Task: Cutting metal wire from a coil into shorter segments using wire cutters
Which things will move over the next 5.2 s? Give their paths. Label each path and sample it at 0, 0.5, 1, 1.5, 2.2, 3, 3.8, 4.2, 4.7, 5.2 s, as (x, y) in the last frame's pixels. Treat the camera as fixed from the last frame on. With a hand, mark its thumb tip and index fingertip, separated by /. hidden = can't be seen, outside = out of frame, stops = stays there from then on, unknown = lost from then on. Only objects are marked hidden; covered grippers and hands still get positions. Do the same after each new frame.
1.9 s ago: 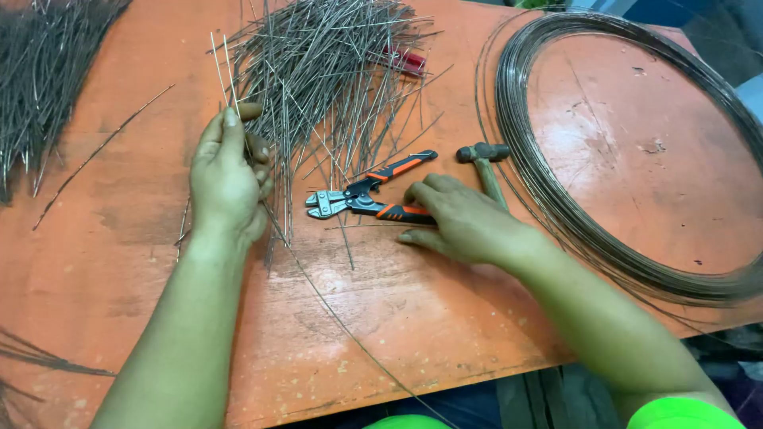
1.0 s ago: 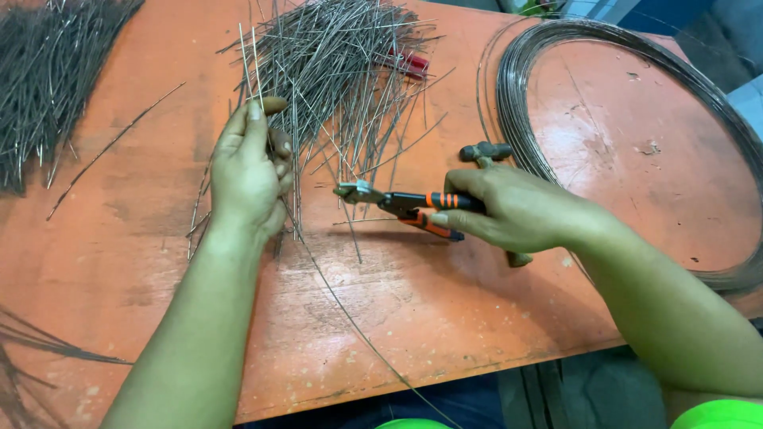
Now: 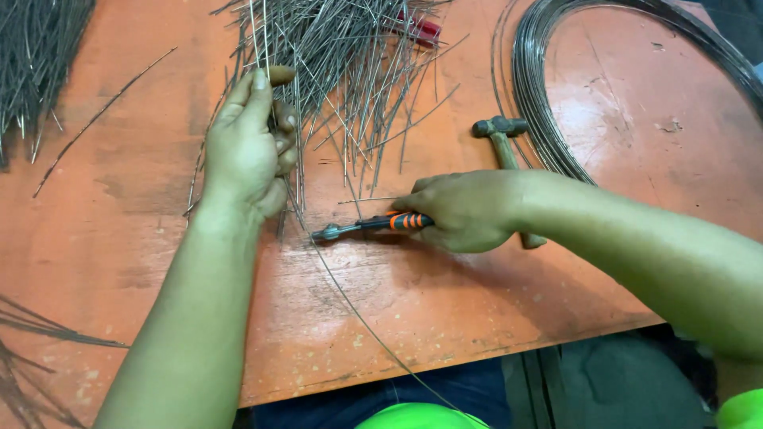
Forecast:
orange and black wire cutters: (376, 223) (387, 220) (374, 221) (369, 228) (395, 156) (380, 174) (389, 199) (400, 194) stops
long wire strand from the coil: (349, 303) (344, 296) (341, 294) (337, 300) (370, 280) (401, 275) (384, 271) (397, 286) (368, 267) (362, 267)
short straight wire piece: (267, 69) (272, 66) (281, 72) (284, 74) (263, 71) (284, 105) (263, 85) (311, 105) (275, 91) (261, 79)
left hand: (264, 76)/(288, 74) (262, 74)/(289, 69) (272, 75)/(299, 75) (276, 79)/(300, 76) (266, 88)/(289, 79) (289, 113)/(311, 110) (265, 94)/(288, 93) (315, 117)/(334, 118) (277, 98)/(296, 98) (261, 88)/(281, 90)
right hand: (413, 233)/(394, 220) (429, 229)/(401, 209) (408, 234)/(386, 218) (407, 246)/(391, 225) (430, 188)/(406, 154) (405, 228)/(393, 198) (403, 234)/(412, 178) (371, 240)/(367, 241) (400, 302)/(415, 302) (422, 320)/(433, 320)

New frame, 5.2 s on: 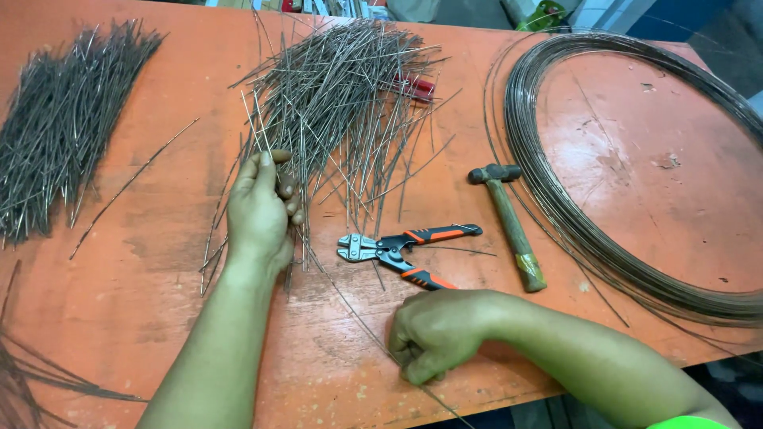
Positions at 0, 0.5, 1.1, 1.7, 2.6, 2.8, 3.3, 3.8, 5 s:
orange and black wire cutters: (393, 249) (391, 250) (414, 215) (391, 287) (376, 281) (372, 281) (369, 285) (397, 201) (414, 161)
long wire strand from the coil: (360, 319) (354, 332) (350, 340) (346, 350) (350, 353) (344, 352) (340, 356) (381, 331) (405, 329)
short straight wire piece: (267, 149) (270, 146) (271, 143) (277, 146) (296, 145) (295, 146) (300, 147) (301, 162) (347, 186)
left hand: (267, 157)/(285, 157) (266, 155)/(287, 154) (266, 150)/(287, 149) (272, 148)/(293, 146) (291, 152)/(313, 152) (291, 151)/(311, 152) (296, 153)/(317, 150) (300, 162)/(316, 154) (347, 188)/(365, 191)
right hand: (420, 371)/(431, 372) (411, 287)/(429, 265) (439, 240)/(459, 239) (426, 289)/(413, 266) (406, 301)/(389, 273) (404, 302)/(384, 274) (402, 299)/(394, 280) (424, 232)/(404, 199) (429, 198)/(443, 205)

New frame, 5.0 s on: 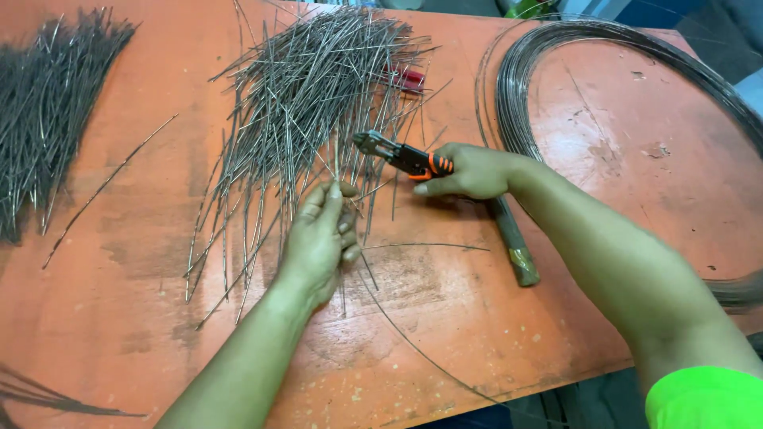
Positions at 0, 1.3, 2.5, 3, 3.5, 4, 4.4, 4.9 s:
orange and black wire cutters: (405, 157) (376, 244) (402, 160) (409, 200) (391, 247) (380, 251) (394, 164) (379, 150)
long wire strand from the coil: (399, 331) (395, 333) (429, 333) (409, 327) (402, 327) (399, 326) (453, 289) (442, 317)
short straight wire piece: (336, 185) (250, 146) (363, 203) (278, 160) (248, 150) (248, 148) (323, 221) (347, 206)
left hand: (335, 187)/(354, 189) (246, 147)/(263, 136) (362, 208)/(378, 214) (278, 164)/(293, 160) (249, 151)/(263, 142) (249, 152)/(263, 141) (306, 178)/(322, 168) (343, 200)/(362, 205)
right hand: (421, 195)/(435, 202) (407, 261)/(391, 245) (430, 199)/(429, 191) (434, 225)/(429, 213) (419, 263)/(398, 249) (412, 263)/(394, 248) (418, 196)/(407, 180) (400, 187)/(391, 173)

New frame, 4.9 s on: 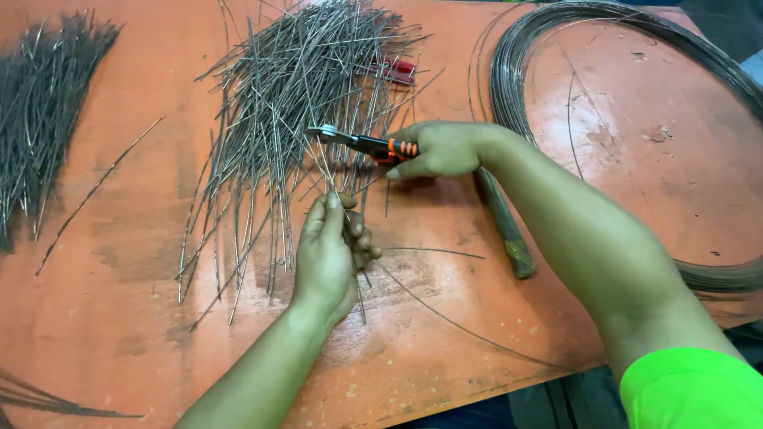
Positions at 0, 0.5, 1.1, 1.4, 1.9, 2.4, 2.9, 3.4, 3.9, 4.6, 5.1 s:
orange and black wire cutters: (370, 145) (379, 147) (378, 240) (371, 244) (369, 220) (361, 139) (371, 144) (390, 184) (375, 236) (363, 240) (358, 242)
long wire strand from the coil: (435, 312) (400, 338) (394, 327) (390, 328) (413, 314) (440, 282) (427, 312) (409, 310) (405, 313) (401, 319) (397, 324)
short straight wire piece: (337, 203) (329, 191) (240, 149) (234, 146) (228, 164) (328, 188) (331, 189) (253, 158) (219, 147) (222, 145) (226, 147)
left hand: (333, 197)/(352, 201) (325, 192)/(341, 199) (236, 153)/(255, 154) (232, 151)/(252, 151) (221, 153)/(239, 145) (327, 188)/(344, 186) (333, 192)/(349, 196) (252, 157)/(271, 157) (219, 149)/(238, 147) (224, 151)/(243, 146) (226, 152)/(247, 148)
right hand: (392, 182)/(383, 168) (403, 179)/(413, 175) (408, 257)/(394, 242) (400, 260)/(386, 246) (399, 241)/(386, 226) (385, 176)/(380, 163) (396, 180)/(394, 171) (411, 212)/(405, 193) (404, 253)/(389, 237) (398, 255)/(382, 238) (399, 251)/(382, 239)

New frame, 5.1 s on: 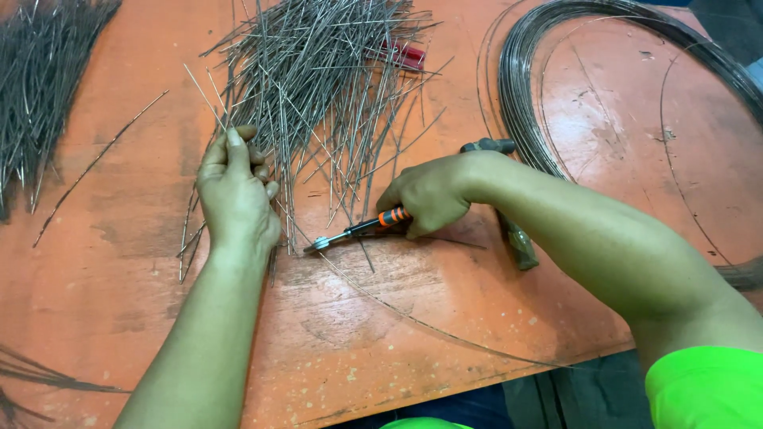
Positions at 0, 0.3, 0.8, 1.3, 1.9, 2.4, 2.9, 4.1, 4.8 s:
orange and black wire cutters: (361, 229) (357, 231) (363, 218) (387, 244) (446, 249) stops
long wire strand from the coil: (399, 311) hidden hidden hidden (595, 218) (527, 304) (445, 332) (500, 306) (430, 321)
short straight wire piece: (231, 126) (229, 124) (258, 128) (289, 135) (353, 159) (415, 144) (421, 155) (495, 200) (413, 165)
left hand: (231, 132)/(252, 128) (230, 130)/(249, 126) (259, 136)/(269, 127) (283, 149)/(291, 139) (353, 169)/(367, 167) (407, 151)/(422, 148) (419, 156)/(399, 147) (487, 271)/(475, 266) (404, 175)/(408, 172)
right hand: (404, 238)/(387, 226) (404, 242)/(388, 229) (392, 241)/(398, 229) (390, 269)/(386, 209) (492, 171)/(513, 145) (519, 159)/(551, 129) (416, 272)/(407, 218) (501, 119)/(429, 151) (448, 341)/(431, 344)

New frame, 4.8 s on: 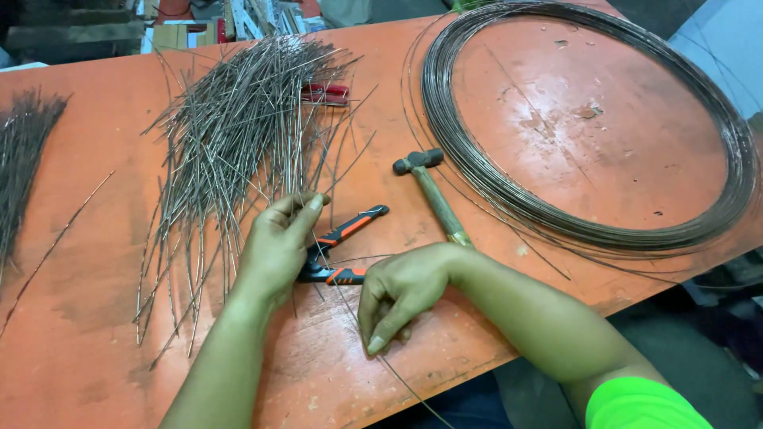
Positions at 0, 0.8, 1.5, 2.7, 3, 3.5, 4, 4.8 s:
long wire strand from the coil: (364, 334) (387, 304) (362, 317) (372, 314) (376, 316) (358, 334) (356, 325) (330, 338)
short straight wire piece: (328, 191) (360, 210) (346, 196) (348, 171) (346, 203) (251, 172) (306, 209) (212, 158)
left hand: (320, 202)/(328, 198) (363, 263)/(367, 262) (345, 237)/(351, 230) (346, 256)/(348, 242) (359, 270)/(359, 257) (248, 176)/(262, 165) (314, 221)/(317, 213) (209, 168)/(226, 147)
right hand: (377, 349)/(369, 355) (363, 237)/(358, 230) (352, 190)/(338, 197) (348, 178)/(332, 172) (339, 218)/(319, 187) (332, 302)/(316, 279) (316, 272)/(315, 273) (314, 322)/(320, 329)

